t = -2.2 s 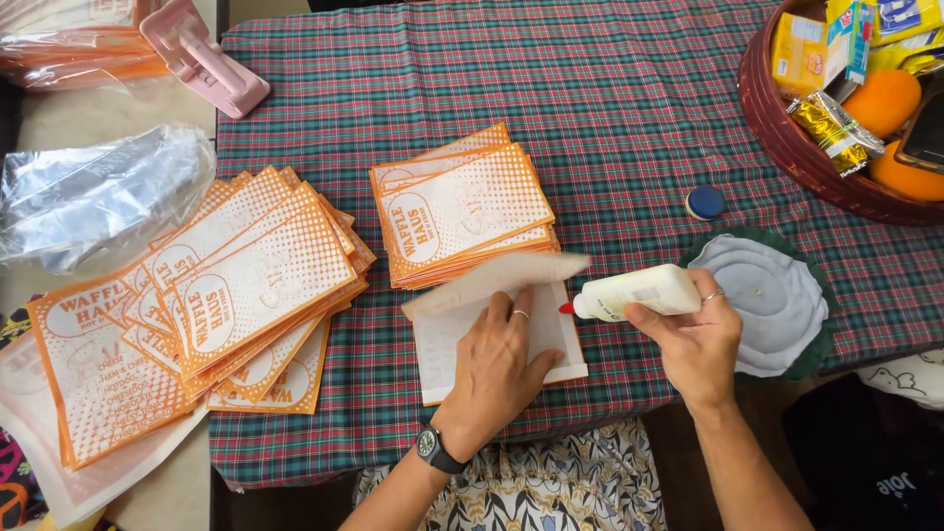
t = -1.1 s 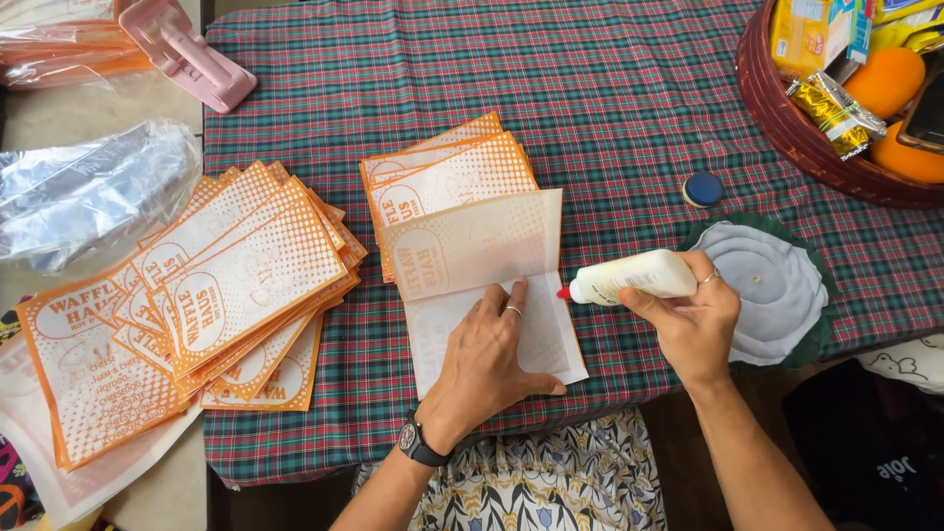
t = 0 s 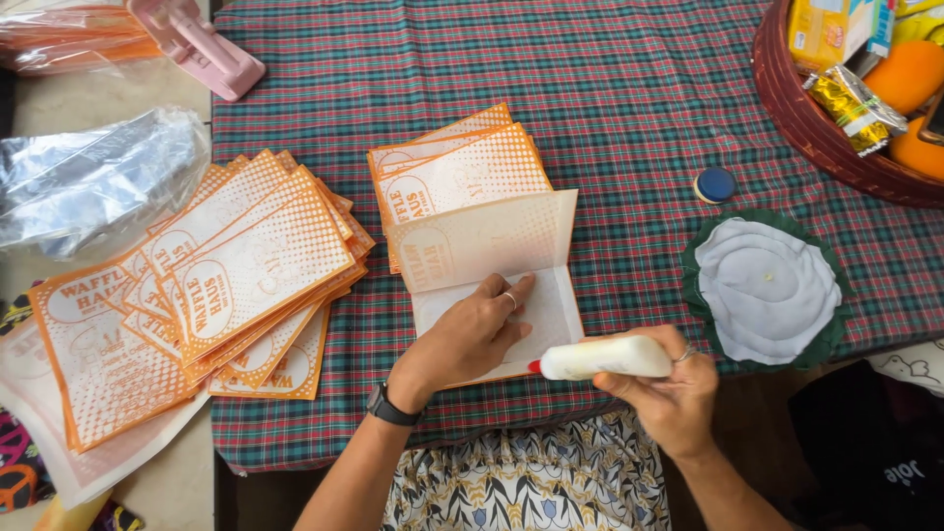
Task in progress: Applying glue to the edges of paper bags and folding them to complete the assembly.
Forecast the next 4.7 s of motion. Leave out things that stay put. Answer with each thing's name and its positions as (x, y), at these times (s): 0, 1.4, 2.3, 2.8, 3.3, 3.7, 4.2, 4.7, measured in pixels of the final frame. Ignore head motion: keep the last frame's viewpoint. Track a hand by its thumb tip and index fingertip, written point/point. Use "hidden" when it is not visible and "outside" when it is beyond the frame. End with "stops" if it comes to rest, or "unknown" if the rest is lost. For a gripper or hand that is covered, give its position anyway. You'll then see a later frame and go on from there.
white glue bottle with red tip: (605, 358) (663, 271) (667, 270) (667, 270) (667, 270) (667, 270) (667, 270) (656, 260)
orange and white paper bag: (490, 286) (501, 321) (495, 320) (496, 322) (501, 325) (493, 328) (261, 304) (191, 260)
orange and white paper bag: (465, 180) (465, 180) (465, 180) (465, 180) (465, 180) (465, 180) (488, 276) (497, 321)
orange and white paper bag: hidden hidden hidden hidden hidden hidden (486, 232) (566, 295)
left hand: (524, 326)/(530, 276) (484, 411)/(484, 393) (458, 384)/(472, 355) (472, 379)/(465, 362) (463, 331)/(488, 298) (531, 351)/(467, 286) (253, 364)/(272, 294) (516, 382)/(496, 341)
right hand: (595, 379)/(615, 349) (636, 307)/(636, 299) (573, 367)/(562, 352) (583, 361)/(557, 271) (582, 360)/(557, 276) (551, 281)/(574, 259) (544, 297)/(527, 283) (644, 283)/(663, 244)

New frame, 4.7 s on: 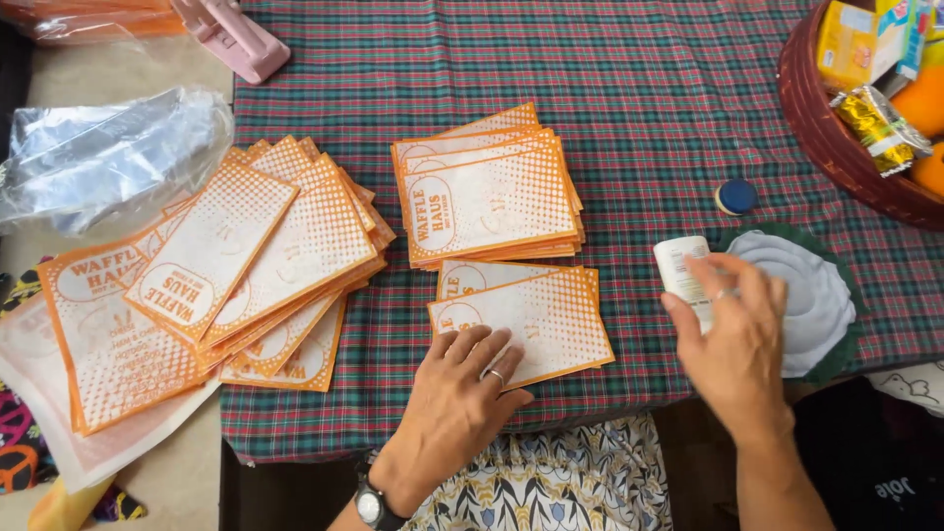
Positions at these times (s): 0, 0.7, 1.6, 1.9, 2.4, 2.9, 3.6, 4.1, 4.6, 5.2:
white glue bottle with red tip: (686, 277) (701, 302) (648, 276) (658, 313) (668, 327) (680, 358) (623, 366) (500, 390) (680, 302) (678, 301)
orange and white paper bag: (522, 330) (523, 329) (506, 319) (504, 308) (498, 304) (504, 307) (499, 298) (498, 293) (505, 324) (513, 340)
left hand: (535, 392)/(517, 350) (506, 336)/(497, 310) (572, 380)/(536, 285) (566, 387)/(534, 284) (567, 403)/(534, 282) (571, 393)/(541, 283) (533, 349)/(545, 294) (526, 316)/(545, 305) (564, 354)/(544, 339) (458, 419)/(482, 399)
right hand: (667, 298)/(689, 260) (693, 293)/(697, 272) (630, 287)/(665, 268) (635, 326)/(668, 303) (650, 340)/(682, 316) (667, 376)/(686, 347) (616, 383)/(639, 356) (496, 414)/(504, 372) (672, 286)/(683, 250) (602, 387)/(599, 370)

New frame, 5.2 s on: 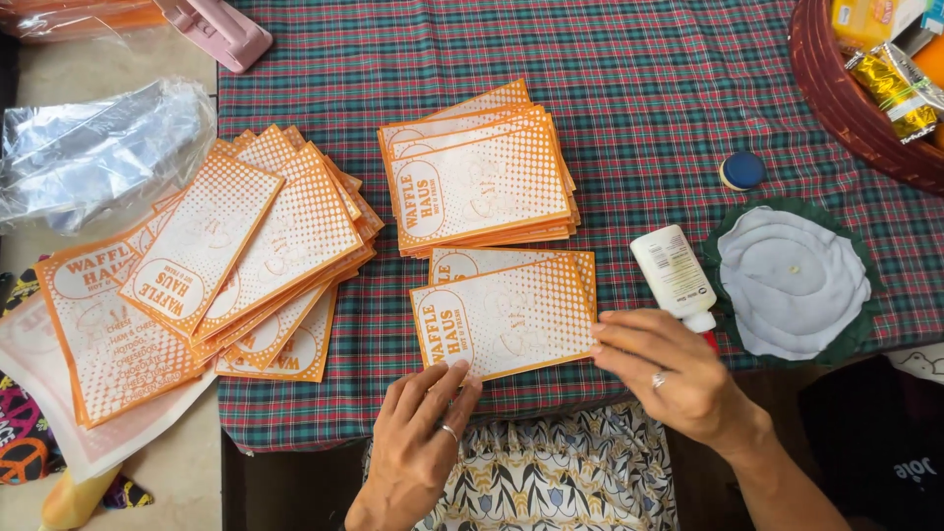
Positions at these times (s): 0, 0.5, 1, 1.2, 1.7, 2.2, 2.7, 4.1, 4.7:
white glue bottle with red tip: (674, 279) (674, 279) (674, 279) (674, 279) (674, 279) (674, 279) (674, 279) (731, 267) (664, 278)
orange and white paper bag: (504, 320) (504, 319) (501, 318) (502, 318) (502, 318) (505, 317) (500, 334) (257, 250) (257, 250)
orange and white paper bag: (499, 261) (499, 261) (499, 261) (499, 261) (499, 261) (499, 261) (499, 261) (506, 313) (504, 310)
left hand: (454, 400)/(477, 380) (455, 391)/(473, 366) (454, 388)/(470, 364) (462, 386)/(472, 367) (484, 392)/(471, 371) (480, 319)/(486, 275) (572, 426)/(535, 319) (499, 304)/(502, 296) (554, 327)/(538, 295)
right hand: (598, 367)/(594, 349) (582, 362)/(573, 348) (582, 359)/(571, 348) (577, 355)/(571, 341) (587, 361)/(560, 264) (591, 352)/(556, 263) (577, 374)/(555, 273) (729, 282)/(755, 241) (647, 295)/(682, 270)

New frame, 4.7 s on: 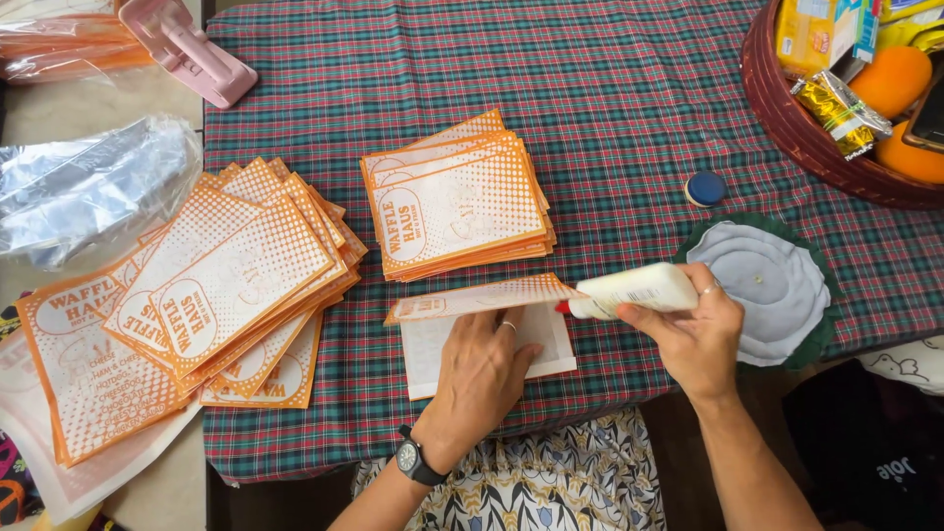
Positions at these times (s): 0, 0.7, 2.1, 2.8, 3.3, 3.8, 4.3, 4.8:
white glue bottle with red tip: (634, 292) (623, 278) (501, 380) (648, 299) (637, 301) stops
left hand: (535, 343)/(518, 313) (545, 384)/(516, 287) (505, 311)/(522, 295) (510, 417)/(509, 412) (447, 397)/(460, 376) (451, 395)/(458, 375) (435, 405)/(438, 376) (433, 392)/(430, 398)
right hand: (621, 308)/(652, 283) (607, 289)/(642, 272) (496, 401)/(511, 362) (643, 287)/(655, 242) (562, 377)/(551, 366) (557, 376)/(549, 363) (570, 371)/(540, 285) (569, 370)/(540, 283)

